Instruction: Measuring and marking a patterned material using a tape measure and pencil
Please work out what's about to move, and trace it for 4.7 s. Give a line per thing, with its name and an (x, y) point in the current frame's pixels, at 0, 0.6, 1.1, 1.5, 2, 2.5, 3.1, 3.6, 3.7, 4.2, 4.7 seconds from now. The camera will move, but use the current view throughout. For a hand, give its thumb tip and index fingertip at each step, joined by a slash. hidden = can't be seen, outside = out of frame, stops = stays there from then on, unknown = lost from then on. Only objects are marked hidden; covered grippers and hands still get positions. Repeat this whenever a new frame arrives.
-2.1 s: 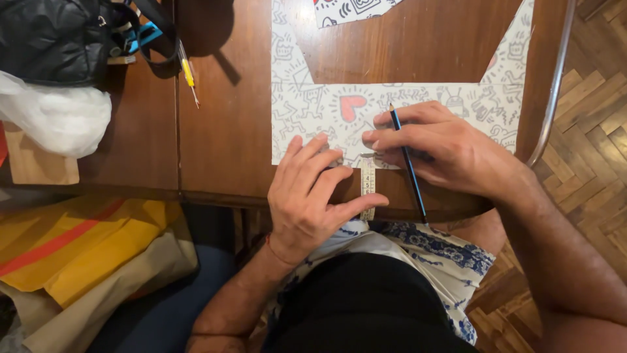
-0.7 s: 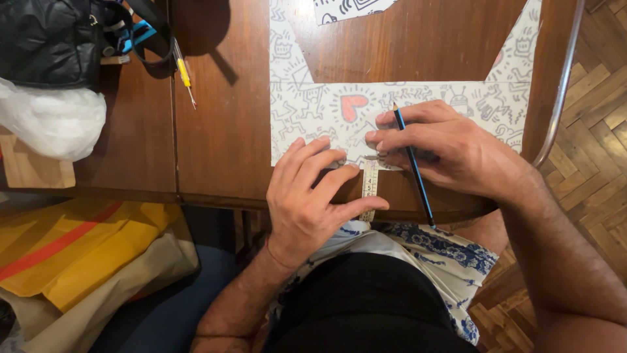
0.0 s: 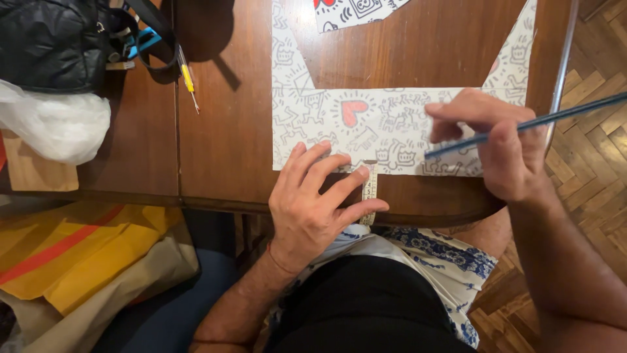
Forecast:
blue and black pencil: (524, 126) (464, 156) (467, 154) (468, 154) (518, 134) (494, 171) (493, 171) (492, 171) (493, 171) (550, 177) (506, 153)
white tape measure: (369, 190) (368, 191) (368, 190) (368, 190) (370, 190) (388, 193) (403, 191) stops
left hand: (390, 201)/(363, 175) (388, 202)/(362, 173) (388, 201)/(362, 173) (388, 201)/(361, 173) (391, 201)/(363, 174) (410, 201)/(383, 172) (423, 193)/(402, 176) stops
right hand: (478, 126)/(429, 125) (398, 168)/(385, 162) (398, 167)/(387, 164) (399, 165)/(388, 164) (429, 153)/(417, 149) (447, 166)/(440, 151) (445, 166)/(440, 151) (444, 166)/(440, 151) (444, 167)/(441, 152) (499, 144)/(468, 121) (435, 163)/(423, 162)

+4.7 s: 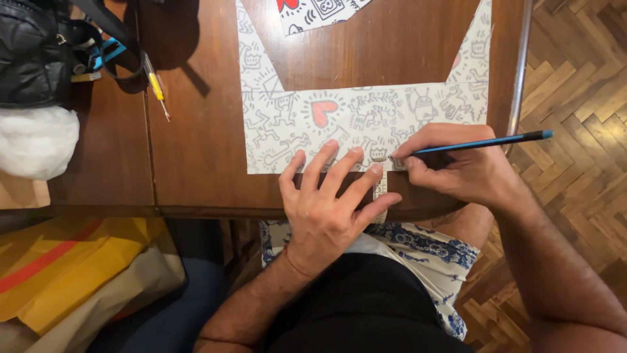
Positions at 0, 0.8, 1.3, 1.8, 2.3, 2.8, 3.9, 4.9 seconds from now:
blue and black pencil: (474, 144) (472, 147) (490, 162) (493, 160) (489, 164) (490, 163) (517, 149) (521, 172)
white tape measure: (380, 188) (380, 188) (374, 189) (394, 194) (421, 188) (419, 189) (418, 190) (417, 195)
left hand: (398, 191)/(377, 173) (397, 192)/(377, 172) (393, 194)/(372, 175) (417, 203)/(382, 180) (439, 193)/(416, 172) (437, 197)/(416, 181) (435, 199)/(413, 181) (434, 205)/(413, 187)
right hand: (409, 157)/(397, 158) (408, 158)/(396, 160) (444, 150)/(443, 133) (448, 153)/(447, 139) (444, 156)/(446, 140) (443, 155)/(447, 137) (446, 156)/(436, 157) (464, 153)/(460, 135)

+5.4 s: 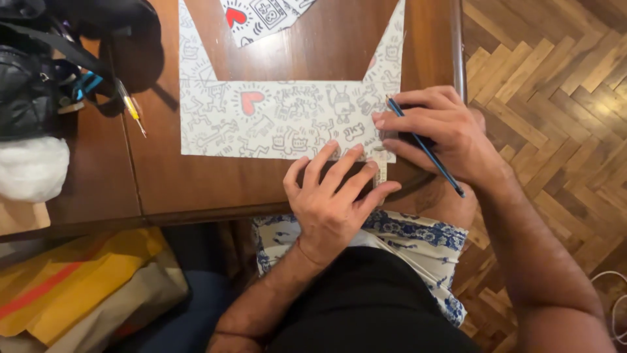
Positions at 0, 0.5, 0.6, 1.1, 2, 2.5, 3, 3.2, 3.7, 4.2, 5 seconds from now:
blue and black pencil: (425, 146) (428, 146) (428, 146) (428, 145) (468, 127) (468, 122) (427, 144) (429, 144) (430, 141) (431, 140) (404, 303)
white tape measure: (380, 176) (382, 172) (381, 172) (381, 172) (382, 173) (382, 172) (382, 177) (387, 172) (389, 163) (386, 165) (337, 314)
left hand: (399, 178)/(373, 167) (399, 176)/(373, 164) (400, 176)/(373, 164) (398, 176)/(376, 168) (397, 177)/(375, 168) (397, 177)/(375, 169) (402, 182)/(377, 168) (408, 173)/(371, 153) (409, 162)/(368, 138) (406, 171)/(371, 158) (318, 336)/outside
right hand: (384, 141)/(381, 124) (387, 132)/(384, 126) (387, 131)/(384, 125) (389, 130)/(383, 123) (407, 142)/(397, 146) (410, 142)/(398, 146) (397, 137)/(397, 121) (397, 136)/(401, 120) (398, 131)/(401, 119) (398, 133)/(402, 118) (357, 294)/(352, 291)

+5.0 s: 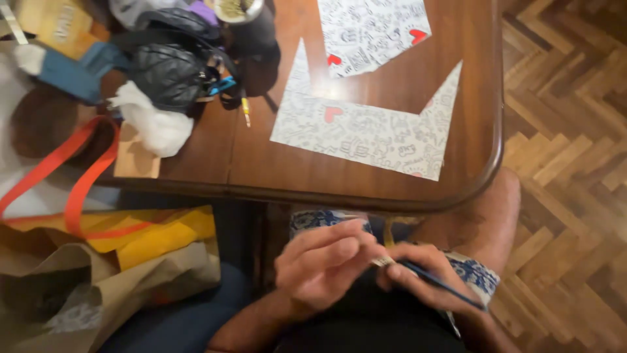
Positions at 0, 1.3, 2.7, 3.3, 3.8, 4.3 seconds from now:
blue and black pencil: (437, 281) (429, 191) (461, 173) (461, 195) (470, 186) (472, 186)
white tape measure: (384, 260) (327, 160) hidden (416, 164) (424, 148) (430, 148)
left hand: (376, 249)/(355, 245) (265, 136)/(265, 131) unknown
right hand: (397, 264)/(390, 269) (403, 197)/(396, 180) (448, 199)/(438, 172) (425, 183)/(431, 174) (434, 182)/(447, 173) (436, 183)/(447, 174)

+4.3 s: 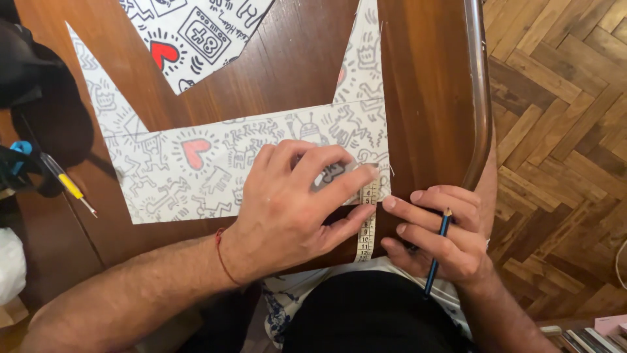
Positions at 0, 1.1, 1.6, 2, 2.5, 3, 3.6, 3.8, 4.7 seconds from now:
blue and black pencil: (437, 253) (466, 246) (459, 249) (447, 250) stops
left hand: (378, 198)/(372, 168) (380, 205)/(367, 171) (384, 206)/(347, 190) (382, 206)/(350, 189) (380, 205)/(352, 186) (379, 207)/(353, 186) (379, 206)/(358, 182) (380, 207)/(361, 180) (382, 209)/(368, 181)
right hand: (386, 241)/(402, 227) (429, 258)/(432, 230) (427, 262)/(422, 228) (402, 255)/(409, 224) (400, 248)/(408, 224) (399, 246)/(407, 225) stops

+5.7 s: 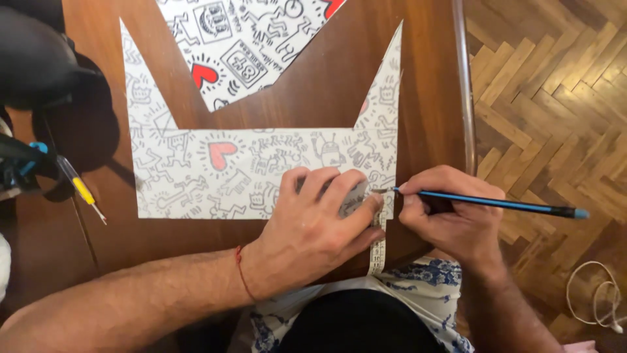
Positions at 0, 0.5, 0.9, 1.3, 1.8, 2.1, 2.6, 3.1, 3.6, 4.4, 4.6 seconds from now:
blue and black pencil: (490, 202) (493, 205) (490, 205) (490, 206) (494, 226) (419, 206) (418, 206) (417, 208) (419, 207) (457, 222) (458, 208)
white tape measure: (378, 235) (379, 235) (378, 236) (378, 237) (379, 238) (364, 237) (332, 240) stops
left hand: (382, 225)/(374, 197) (383, 226)/(377, 196) (381, 225)/(374, 196) (381, 226)/(373, 196) (382, 226)/(373, 199) (365, 230)/(359, 200) (337, 237)/(327, 201) (343, 230)/(327, 201) stops
right hand: (413, 190)/(404, 191) (413, 190)/(403, 192) (410, 189)/(402, 192) (411, 190)/(403, 192) (422, 181)/(421, 178) (385, 183)/(390, 180) (385, 184)/(392, 183) (385, 184)/(394, 183) (386, 180)/(397, 182) (396, 182)/(382, 167) (375, 188)/(365, 185)

